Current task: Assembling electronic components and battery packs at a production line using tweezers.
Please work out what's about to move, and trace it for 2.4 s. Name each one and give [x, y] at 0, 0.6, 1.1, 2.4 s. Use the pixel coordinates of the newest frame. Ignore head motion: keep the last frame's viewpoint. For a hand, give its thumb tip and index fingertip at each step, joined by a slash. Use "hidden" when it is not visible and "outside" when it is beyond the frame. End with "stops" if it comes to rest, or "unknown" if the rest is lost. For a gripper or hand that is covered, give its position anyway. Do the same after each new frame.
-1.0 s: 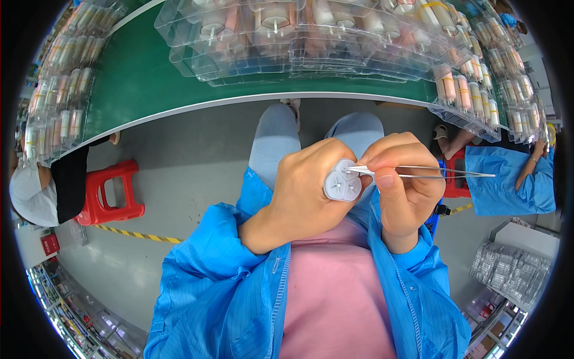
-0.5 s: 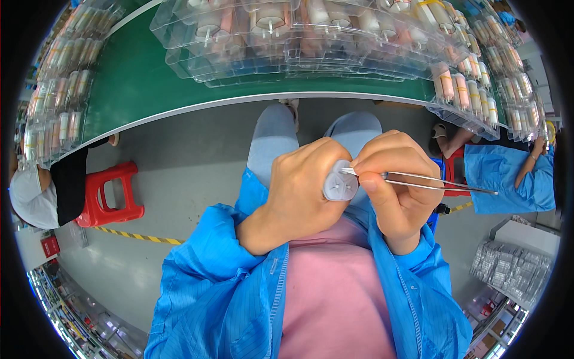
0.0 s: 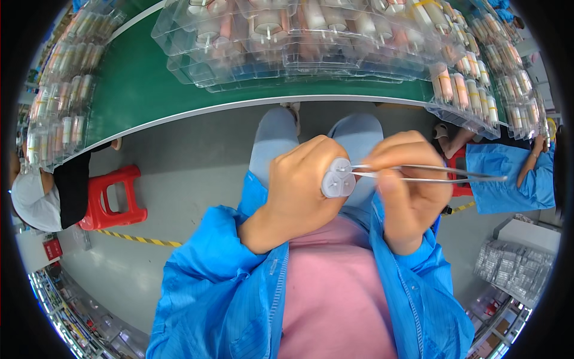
metal tweezers with white tips: [429, 174] [424, 178] [421, 156] [414, 179]
left hand: [352, 174]/[341, 167] [361, 182]/[349, 169] [367, 182]/[350, 145] [357, 172]/[348, 156]
right hand: [372, 172]/[379, 158] [386, 191]/[382, 170] [387, 162]/[381, 144] [364, 182]/[368, 167]

